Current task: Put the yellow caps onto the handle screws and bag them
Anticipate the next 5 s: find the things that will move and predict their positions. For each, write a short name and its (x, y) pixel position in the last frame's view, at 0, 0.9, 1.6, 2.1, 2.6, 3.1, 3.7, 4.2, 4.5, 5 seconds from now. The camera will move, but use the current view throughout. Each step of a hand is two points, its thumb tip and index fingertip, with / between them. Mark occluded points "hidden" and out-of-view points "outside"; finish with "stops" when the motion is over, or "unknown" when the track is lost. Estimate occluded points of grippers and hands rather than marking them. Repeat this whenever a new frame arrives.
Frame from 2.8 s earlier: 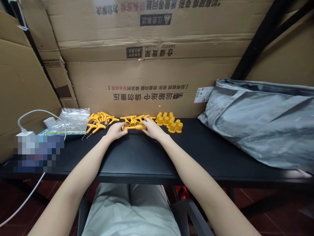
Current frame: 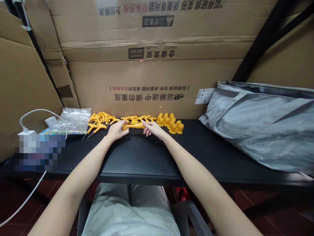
yellow T-handle screw: (126, 127) (126, 127) (126, 125) (128, 112) (124, 117) stops
yellow plastic cap: (138, 126) (137, 126) (136, 124) (133, 120) (123, 123) stops
yellow plastic cap: hidden hidden hidden hidden hidden hidden (160, 128) (156, 127) (148, 127) (146, 127)
left hand: (127, 129)/(128, 124) (128, 129)/(127, 124) (128, 129)/(126, 120) (117, 127)/(114, 120) (117, 128)/(115, 126) (117, 127)/(115, 126) (114, 123)/(116, 122) (118, 123)/(117, 123) (119, 128)/(118, 128) (114, 130)/(114, 127)
right hand: (140, 121)/(143, 128) (140, 127)/(140, 124) (140, 127)/(141, 122) (133, 122)/(130, 116) (125, 124)/(123, 122) (156, 120)/(154, 115) (159, 123)/(158, 121) (154, 132)/(156, 130) (145, 131)/(149, 131) (142, 130)/(146, 131)

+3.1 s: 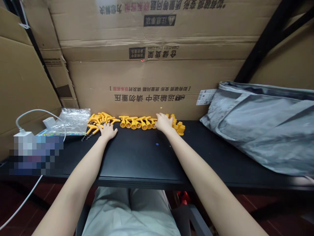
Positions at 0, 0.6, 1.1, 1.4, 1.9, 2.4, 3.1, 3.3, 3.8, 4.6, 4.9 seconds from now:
yellow T-handle screw: hidden hidden hidden hidden (113, 130) (115, 122) (129, 126) (131, 127) (127, 127) stops
yellow plastic cap: hidden (161, 129) (156, 128) (148, 128) (146, 128) (147, 127) (142, 127) (142, 127) (140, 127) stops
left hand: (117, 128)/(115, 127) (114, 124)/(115, 123) (118, 124)/(117, 124) (119, 129)/(118, 129) (114, 131)/(114, 128) (114, 126)/(117, 124) (126, 129)/(128, 126) (129, 129)/(129, 126) (127, 129)/(128, 124) stops
right hand: (156, 122)/(155, 116) (160, 124)/(159, 122) (154, 134)/(157, 132) (145, 132)/(150, 132) (142, 131)/(147, 132) (148, 130)/(147, 127) (143, 131)/(142, 127) (143, 131)/(140, 126) (142, 130)/(138, 125) (142, 123)/(143, 124) (141, 122)/(145, 126)

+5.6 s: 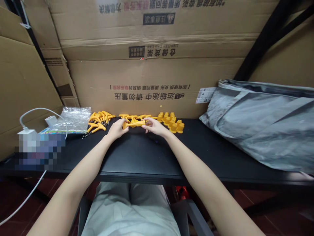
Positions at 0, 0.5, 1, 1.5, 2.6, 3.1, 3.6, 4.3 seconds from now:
yellow T-handle screw: (126, 125) (126, 125) (126, 125) (127, 124) (151, 114) stops
yellow plastic cap: (140, 123) (139, 124) (138, 124) (138, 123) (152, 120) (154, 122) stops
left hand: (127, 127)/(128, 123) (128, 128)/(128, 123) (129, 128)/(128, 123) (131, 128)/(129, 120) (130, 130)/(132, 123) (130, 131)/(132, 123) (130, 131)/(132, 124) (108, 125)/(106, 120)
right hand: (141, 127)/(141, 121) (141, 126)/(142, 124) (141, 124)/(143, 127) (142, 120)/(144, 123) (152, 126)/(151, 113) (163, 124)/(165, 116) (158, 123)/(158, 121) (157, 127)/(159, 121)

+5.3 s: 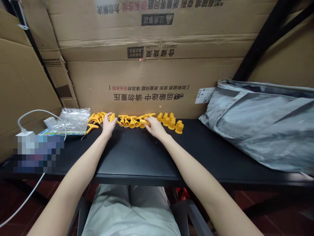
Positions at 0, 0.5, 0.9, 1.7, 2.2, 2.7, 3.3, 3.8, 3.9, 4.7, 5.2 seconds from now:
yellow T-handle screw: (112, 118) (117, 119) (117, 119) (128, 125) stops
yellow plastic cap: (144, 122) (139, 126) (139, 128) (141, 125) stops
left hand: (117, 118)/(113, 113) (122, 118)/(117, 115) (121, 119)/(118, 115) (129, 129)/(129, 124) stops
right hand: (145, 125)/(143, 121) (140, 129)/(137, 125) (140, 130)/(137, 126) (142, 127)/(139, 123) (141, 127)/(137, 124) (142, 128)/(138, 122) (141, 122)/(141, 122) (143, 116)/(146, 127) (144, 115)/(145, 127) (140, 125)/(142, 122) (141, 117)/(145, 128)

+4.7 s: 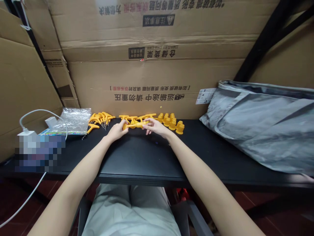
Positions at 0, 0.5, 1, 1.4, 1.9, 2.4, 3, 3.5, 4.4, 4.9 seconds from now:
yellow T-handle screw: (127, 126) (127, 126) (126, 126) (126, 126) (126, 126) (131, 120) (150, 111) (148, 115) stops
yellow plastic cap: (140, 125) (141, 124) (139, 123) (139, 125) (139, 125) (143, 120) (155, 118) (153, 120) stops
yellow plastic cap: hidden hidden hidden hidden hidden (179, 129) (179, 129) (179, 129) (179, 130) (163, 125)
left hand: (128, 129)/(128, 125) (128, 129)/(128, 125) (128, 129)/(127, 125) (129, 129)/(127, 125) (129, 129)/(127, 124) (132, 130)/(130, 119) (131, 131)/(132, 127) (131, 132)/(132, 128) (130, 132)/(131, 133) (117, 125)/(118, 125)
right hand: (141, 125)/(143, 123) (141, 118)/(146, 128) (142, 125)/(142, 121) (141, 124)/(142, 123) (141, 122)/(143, 126) (148, 115)/(147, 118) (153, 119)/(154, 115) (148, 124)/(146, 116) (176, 124)/(183, 120) (158, 128)/(161, 123)

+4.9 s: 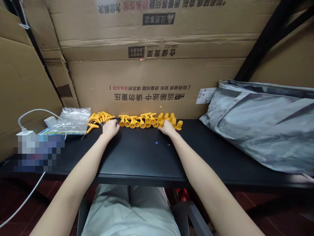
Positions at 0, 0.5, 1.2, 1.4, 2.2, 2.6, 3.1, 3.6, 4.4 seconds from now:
yellow T-handle screw: (93, 127) (91, 128) (102, 119) (109, 120) (122, 122) (128, 125) stops
yellow plastic cap: (162, 125) (161, 124) (157, 119) (149, 122) (141, 125) stops
left hand: (117, 125)/(118, 125) (102, 127)/(96, 122) (104, 118)/(103, 112) (110, 118)/(109, 116) (122, 122)/(118, 120) (129, 125)/(127, 125) (129, 128)/(129, 117) (129, 129)/(130, 120) (129, 129)/(130, 123)
right hand: (158, 128)/(161, 123) (158, 127)/(162, 125) (156, 122)/(158, 119) (150, 124)/(147, 121) (143, 127)/(141, 124) (143, 127)/(139, 124) (142, 127)/(139, 123) (142, 127)/(138, 121) (144, 117)/(143, 125)

